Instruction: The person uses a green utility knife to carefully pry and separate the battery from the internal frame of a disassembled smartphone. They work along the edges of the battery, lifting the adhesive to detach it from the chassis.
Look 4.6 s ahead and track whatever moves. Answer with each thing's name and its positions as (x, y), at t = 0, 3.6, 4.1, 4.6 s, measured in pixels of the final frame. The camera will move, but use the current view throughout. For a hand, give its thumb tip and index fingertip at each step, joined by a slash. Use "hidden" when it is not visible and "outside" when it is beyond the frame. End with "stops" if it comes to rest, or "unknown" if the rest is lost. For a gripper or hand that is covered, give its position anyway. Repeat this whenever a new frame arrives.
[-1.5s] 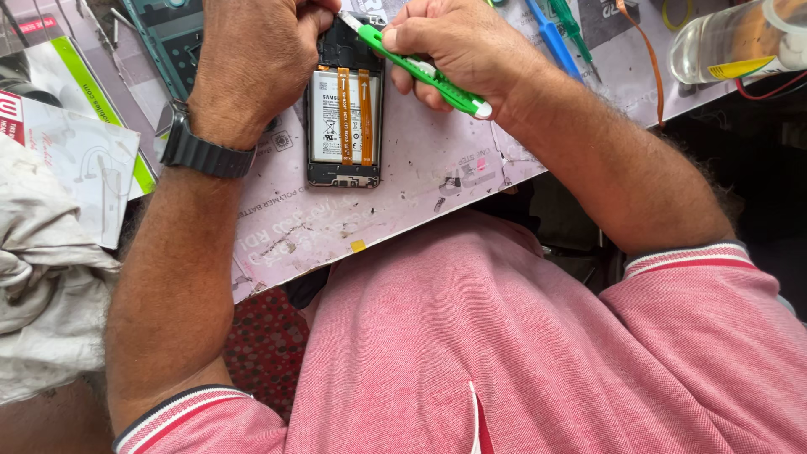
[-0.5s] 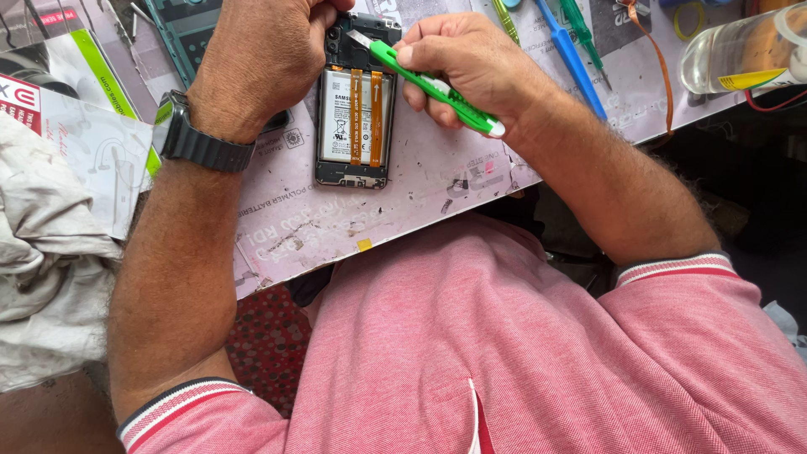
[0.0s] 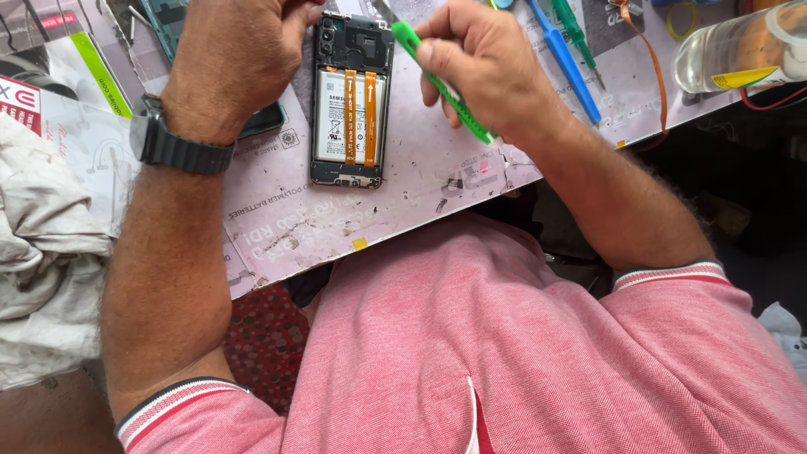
green utility knife: (441, 81) (499, 57) stops
yellow-green screwdriver: hidden (469, 14) (405, 45) (411, 42)
black motherboard cover plate: (358, 44) (340, 46) (346, 39) (346, 39)
left hand: (311, 11)/(313, 2) (305, 127)/(288, 40) unknown
right hand: (422, 53)/(415, 50) (469, 40)/(480, 35) (421, 81)/(426, 54) (440, 80)/(433, 54)

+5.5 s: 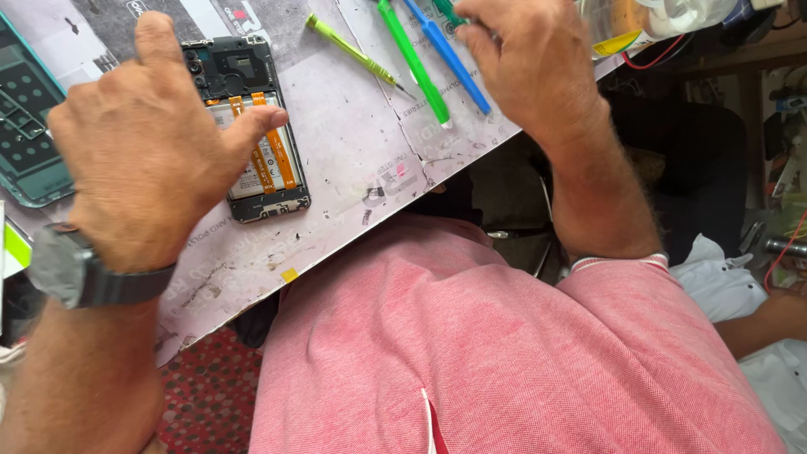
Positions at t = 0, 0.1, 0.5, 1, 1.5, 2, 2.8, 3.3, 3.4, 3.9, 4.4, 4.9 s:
opened smartphone with battery: (252, 130) (252, 130) (252, 130) (277, 121) (246, 120) (263, 112) (261, 110) (264, 112) stops
green utility knife: (414, 61) (414, 61) (414, 61) (393, 42) (342, 86) (325, 109) (295, 95) (297, 93) (297, 93) (319, 97) (335, 100) (336, 104)
black motherboard cover plate: (233, 67) (233, 67) (233, 67) (257, 68) (244, 59) (258, 53) (248, 49) (253, 51) stops
left hand: (271, 118)/(140, 25) (279, 127)/(135, 18) (297, 122)/(168, 46) (301, 128)/(168, 52) (277, 123)/(207, 83) (260, 113)/(245, 60) (254, 114)/(240, 69) (257, 112)/(244, 72) (257, 111)/(242, 72) (256, 115)/(246, 73) stops
right hand: (464, 34)/(465, 14) (439, 45)/(441, 24) (428, 46)/(419, 10) (427, 45)/(389, 13) (346, 86)/(315, 36) (342, 144)/(301, 86) (345, 144)/(299, 99) (343, 133)/(301, 102) (343, 132)/(299, 103) (349, 130)/(300, 105) (355, 129)/(299, 104) (361, 130)/(301, 108)

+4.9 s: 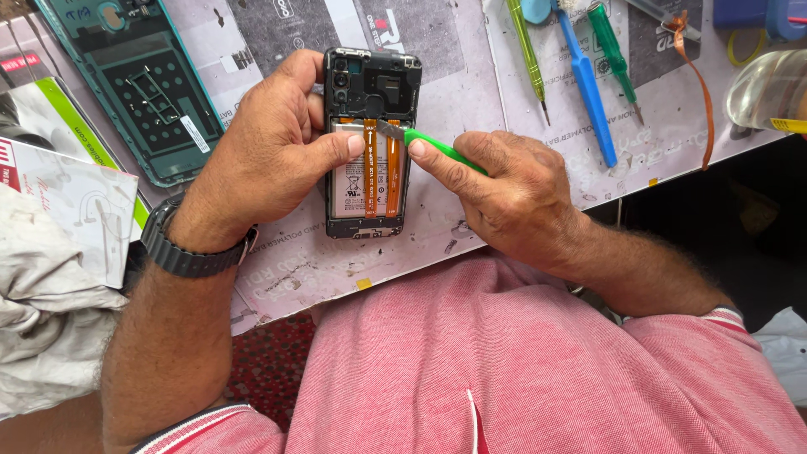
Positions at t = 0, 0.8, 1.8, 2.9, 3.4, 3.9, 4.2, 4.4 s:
green utility knife: (451, 154) (494, 122) (563, 126) (508, 135) (510, 132) (549, 50) (542, 44) (547, 39)
black motherboard cover plate: (377, 84) (379, 104) (374, 97) (388, 96) (388, 94) (392, 121) stops
left hand: (357, 141)/(357, 88) (353, 155)/(355, 95) (346, 141)/(346, 84) (359, 146)/(351, 113) (353, 141)/(356, 106) (357, 152)/(376, 115) stops
right hand: (462, 169)/(412, 146) (492, 131)/(480, 79) (525, 133)/(498, 98) (484, 138)/(481, 100) (485, 137)/(481, 98) (505, 77)/(499, 54) (497, 67)/(489, 42) (499, 65)/(488, 45)

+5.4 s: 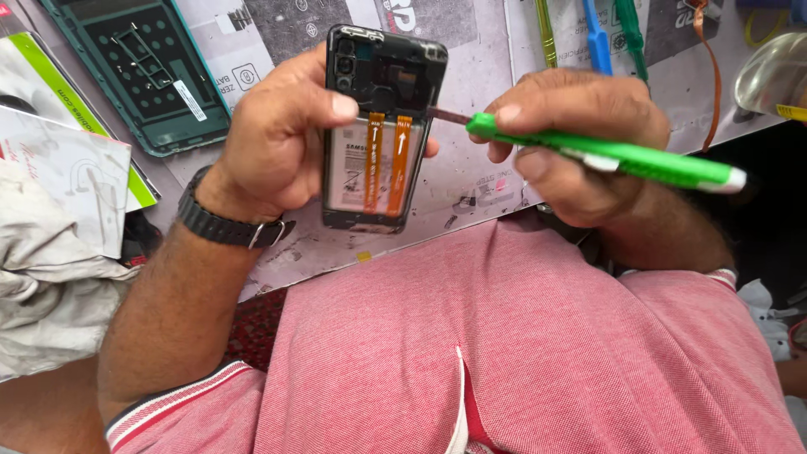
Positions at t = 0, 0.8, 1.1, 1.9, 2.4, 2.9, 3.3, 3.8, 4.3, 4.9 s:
opened smartphone with battery: (378, 131) (367, 174) (372, 182) (406, 202) (370, 146) (378, 144) stops
green utility knife: (599, 151) (606, 97) (637, 88) (642, 125) (513, 222) (468, 212) (463, 212) (458, 212) (434, 197) (451, 204)
black motherboard cover plate: (391, 73) (395, 126) (397, 156) (418, 198) (364, 76) (375, 68) (368, 66) (369, 69) (369, 72) (377, 71)
left hand: (345, 103)/(401, 62) (380, 156)/(429, 98) (388, 204)/(432, 141) (395, 220)/(452, 171) (310, 26)/(398, 17) (318, 18)/(407, 28) (312, 16)/(402, 30) (317, 21)/(405, 30) stops
right hand: (517, 147)/(507, 114) (515, 118)/(504, 75) (520, 117)/(499, 76) (490, 172)/(478, 146) (428, 187)/(437, 162) (407, 173)/(403, 156) (399, 173)/(394, 157) (391, 172)/(387, 154) (393, 169)/(388, 160) (403, 180)/(402, 168)

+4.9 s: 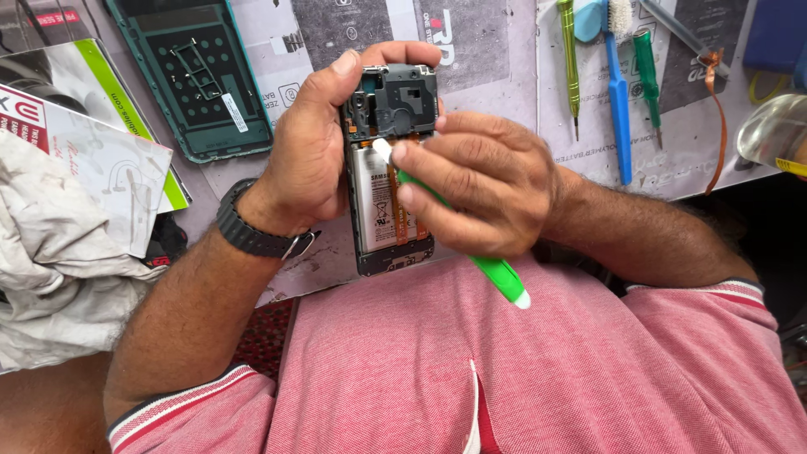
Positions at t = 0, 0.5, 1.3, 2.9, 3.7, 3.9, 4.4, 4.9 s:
opened smartphone with battery: (391, 170) (379, 167) (381, 171) (441, 129) (440, 130) (446, 129) (455, 136) (452, 134)
green utility knife: (460, 227) (530, 172) (523, 200) (523, 200) (628, 142) (623, 150) (729, 157) (638, 107)
black motherboard cover plate: (398, 101) (391, 103) (418, 110) (244, 82) stops
left hand: (345, 50)/(427, 64) (330, 46)/(427, 54) (302, 34)/(429, 69) (447, 91)/(485, 47) (431, 138)/(460, 52) (440, 140)/(461, 63) (450, 133)/(454, 79) (444, 118)/(476, 49)
right hand: (414, 201)/(414, 189) (500, 118)/(486, 104) (447, 125)/(465, 76) (540, 91)/(577, 61) (599, 125)/(632, 52) (624, 120)/(644, 33) (620, 155)/(597, 102) (579, 104)/(577, 60)

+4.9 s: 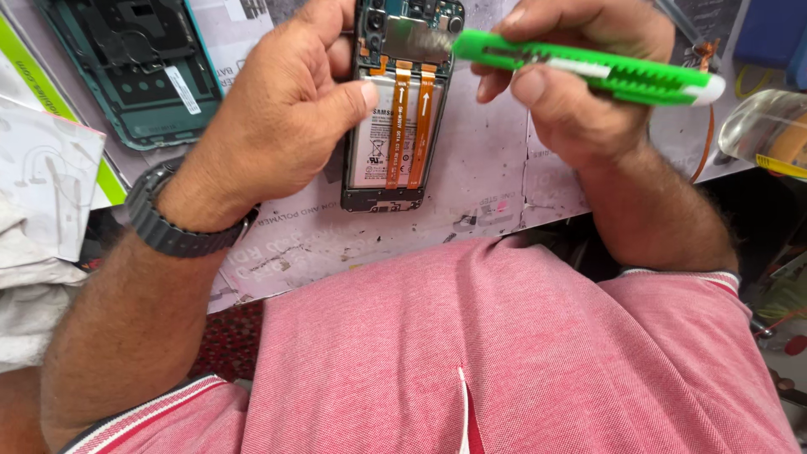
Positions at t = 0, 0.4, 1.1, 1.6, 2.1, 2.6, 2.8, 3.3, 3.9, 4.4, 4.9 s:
green utility knife: (580, 67) (613, 47) (545, 86) (539, 96) (541, 56) (561, 61) (563, 72) (556, 90) (547, 82) (535, 78) (537, 80)
left hand: (388, 89)/(418, 14) (375, 89)/(412, 33) (379, 101)/(402, 56) (378, 96)/(399, 51) (377, 97)/(398, 49) (367, 108)/(393, 50) (376, 107)/(392, 50) (376, 104)/(392, 50) (376, 105)/(392, 52) (381, 112)/(397, 53) (392, 115)/(401, 63)
right hand: (525, 76)/(521, 29) (559, 53)/(553, 26) (481, 99)/(480, 72) (473, 103)/(470, 82) (488, 83)/(484, 56) (501, 89)/(496, 54) (495, 96)/(490, 66) (486, 98)/(480, 78) (480, 98)/(480, 70) (472, 98)/(470, 69) (473, 102)/(469, 71)

